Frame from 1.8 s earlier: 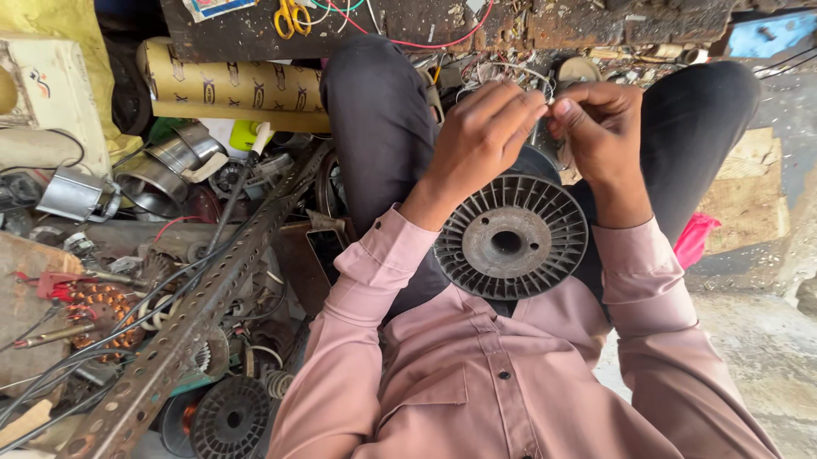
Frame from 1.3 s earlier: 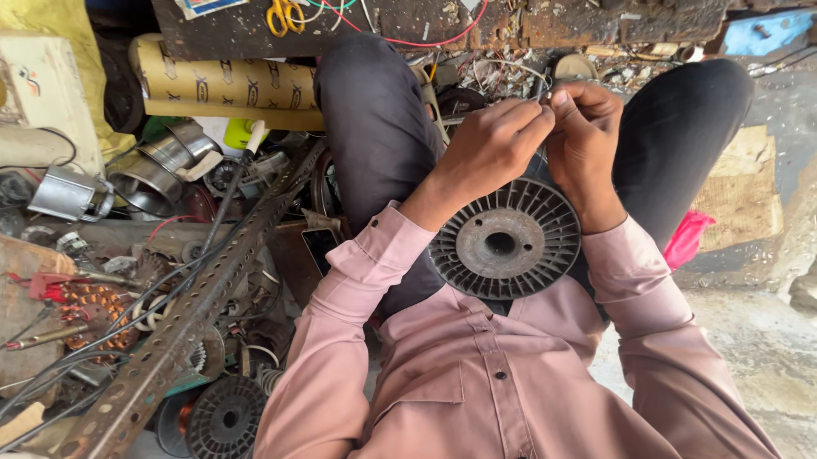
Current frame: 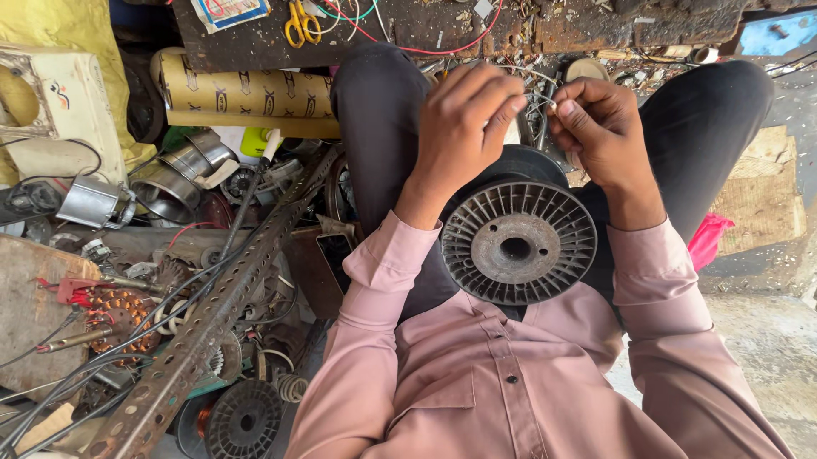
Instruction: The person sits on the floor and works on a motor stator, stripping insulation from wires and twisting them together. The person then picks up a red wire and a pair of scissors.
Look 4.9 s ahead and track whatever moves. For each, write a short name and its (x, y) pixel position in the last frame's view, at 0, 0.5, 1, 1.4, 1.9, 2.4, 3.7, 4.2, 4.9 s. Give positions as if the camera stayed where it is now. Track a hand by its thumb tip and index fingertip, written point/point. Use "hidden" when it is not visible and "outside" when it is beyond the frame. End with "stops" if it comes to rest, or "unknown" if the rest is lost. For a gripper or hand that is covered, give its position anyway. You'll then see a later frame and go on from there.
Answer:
left hand: (530, 94)/(518, 88) (550, 110)/(544, 108) (534, 126)/(532, 126) (534, 108)/(536, 97) (540, 115)/(543, 109) (531, 124)/(532, 130) (541, 99)/(536, 95) (529, 88)/(525, 83) (549, 116)/(533, 108)
right hand: (562, 103)/(556, 107) (559, 101)/(559, 107) (717, 27)/(694, 28) (566, 97)/(558, 93) (565, 87)/(563, 92) (672, 45)/(650, 62) (546, 111)/(539, 110) (542, 122)/(540, 119) (541, 114)/(542, 119)

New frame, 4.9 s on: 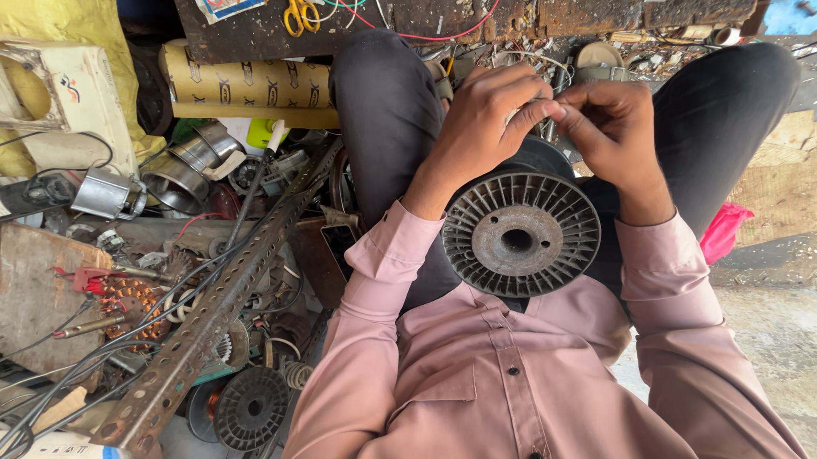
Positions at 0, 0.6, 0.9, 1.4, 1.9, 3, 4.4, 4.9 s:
thin wire with white sleeve: (551, 105) (551, 118) (549, 112) (558, 105) (556, 101) (554, 95) (535, 102) (522, 117)
left hand: (559, 109)/(543, 101) (550, 109)/(542, 105) (545, 102)/(537, 98) (552, 107)/(544, 108) (551, 98)/(551, 104) (552, 89)/(561, 94) (548, 90)/(541, 70) (531, 77)/(513, 52)
right hand: (551, 107)/(553, 112) (561, 131)/(565, 134) (565, 123)/(565, 116) (564, 105)/(572, 111) (554, 107)/(568, 116) (555, 102)/(572, 109) (526, 119)/(530, 134) (529, 129)/(552, 163)

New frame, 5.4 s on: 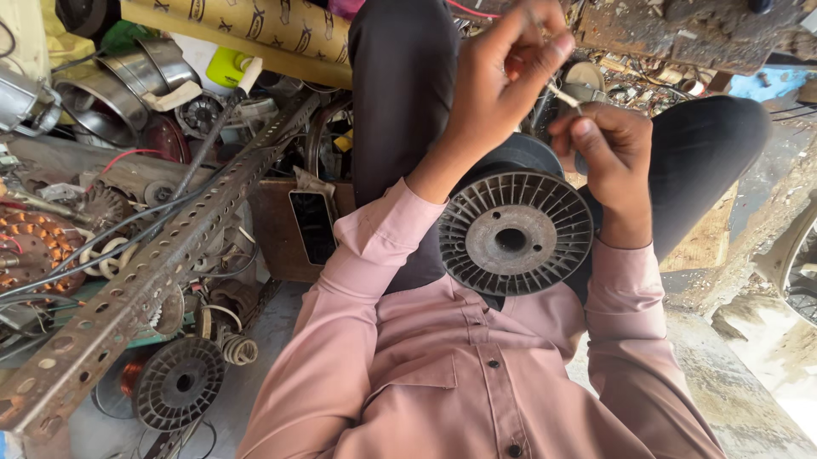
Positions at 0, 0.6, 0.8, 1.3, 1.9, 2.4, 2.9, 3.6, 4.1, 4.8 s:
thin wire with white sleeve: (562, 94) (590, 89) (579, 88) (577, 85) (569, 81) (568, 75) (562, 90) (570, 67) (551, 87) (569, 72)
left hand: (566, 42)/(558, 38) (579, 91)/(557, 91) (580, 85)/(577, 96) (585, 92)/(577, 95) (574, 82)/(575, 82) (573, 84)/(574, 86) (563, 78)/(567, 73) (575, 76)/(582, 77) (544, 46)/(552, 41) (556, 66)/(570, 61)
right hand: (575, 119)/(558, 130) (591, 99)/(593, 93) (572, 102)/(591, 91) (590, 102)/(572, 111) (574, 103)/(569, 119) (584, 100)/(561, 123) (566, 103)/(563, 131) (568, 94)/(547, 102) (565, 109)/(555, 140) (576, 100)/(567, 103)

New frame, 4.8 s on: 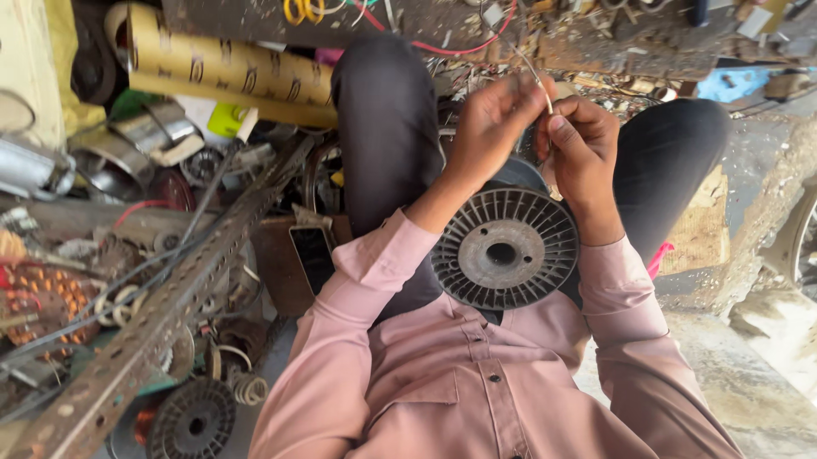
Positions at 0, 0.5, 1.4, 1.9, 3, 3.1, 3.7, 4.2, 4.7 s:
thin wire with white sleeve: (545, 94) (533, 79) (513, 49) (498, 49) (537, 70) (535, 71) (521, 69) (521, 82) (527, 84)
blue-handled screwdriver: (698, 11) outside (606, 117) (586, 108) (615, 122) (615, 125) (616, 125) (616, 139) (620, 134)
left hand: (532, 90)/(546, 84) (538, 94)/(541, 96) (515, 68)/(527, 61) (505, 66)/(512, 62) (548, 90)/(554, 84) (545, 89)/(553, 79) (517, 84)/(539, 81) (529, 102)/(549, 89) (545, 101)/(554, 97)
right hand: (555, 119)/(547, 122) (704, 17)/outside (606, 140)/(610, 119) (576, 135)/(578, 120) (586, 140)/(585, 116) (587, 141)/(588, 118) (596, 144)/(596, 130) (585, 154)/(582, 134) (587, 152)/(592, 130)

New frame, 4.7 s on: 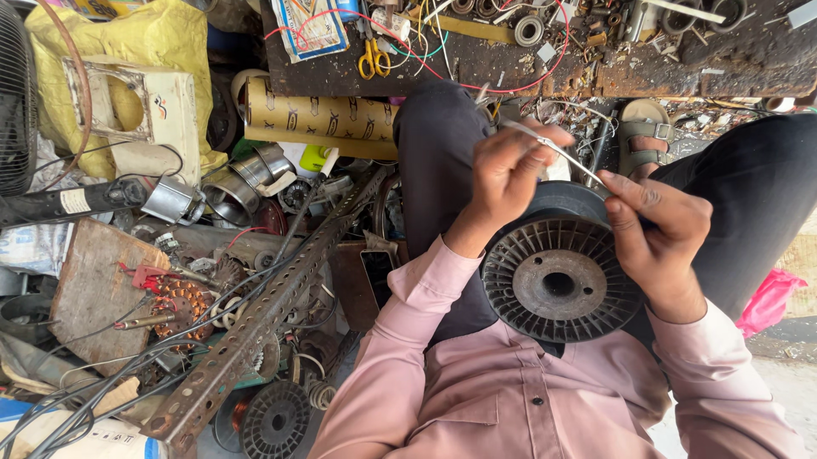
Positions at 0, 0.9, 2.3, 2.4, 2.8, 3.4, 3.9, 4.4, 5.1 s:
thin wire with white sleeve: (540, 139) (566, 143) (595, 148) (598, 146) (571, 147) (583, 137) (575, 155) (586, 140) (588, 161)
blue-handled screwdriver: (603, 184) (726, 45) (735, 69) stops
left hand: (557, 152)/(567, 148) (575, 155)/(590, 152) (575, 162)/(592, 147) (573, 163)/(591, 149) (560, 157)/(565, 148) (573, 150)/(579, 128) (581, 171)/(577, 170) (581, 148)/(577, 133) (582, 164)/(586, 154)
right hand: (608, 193)/(609, 173) (667, 100)/(671, 80) (610, 130)/(607, 133) (615, 127)/(612, 132) (645, 111)/(639, 100) (592, 137)/(589, 136) (723, 71)/(719, 77) (590, 152)/(596, 142) (606, 148)/(596, 156)

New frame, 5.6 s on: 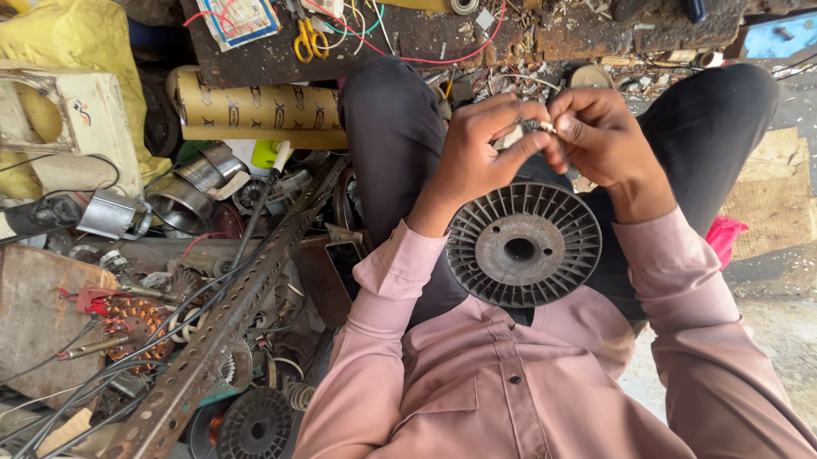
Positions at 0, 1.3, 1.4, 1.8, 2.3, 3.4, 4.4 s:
thin wire with white sleeve: (545, 126) (499, 79) (506, 65) (558, 109) (559, 111) (561, 107) (542, 110)
left hand: (548, 134)/(544, 116) (501, 78)/(511, 80) (497, 72)/(510, 72) (530, 103)/(540, 101) (552, 113)/(553, 102) (550, 106)/(549, 94) (544, 102)/(544, 100)
right hand: (562, 121)/(552, 126) (526, 154)/(540, 167) (546, 137)/(561, 149) (584, 99)/(610, 103) (569, 109)/(586, 99) (572, 112)/(568, 114) (546, 120)/(553, 122)

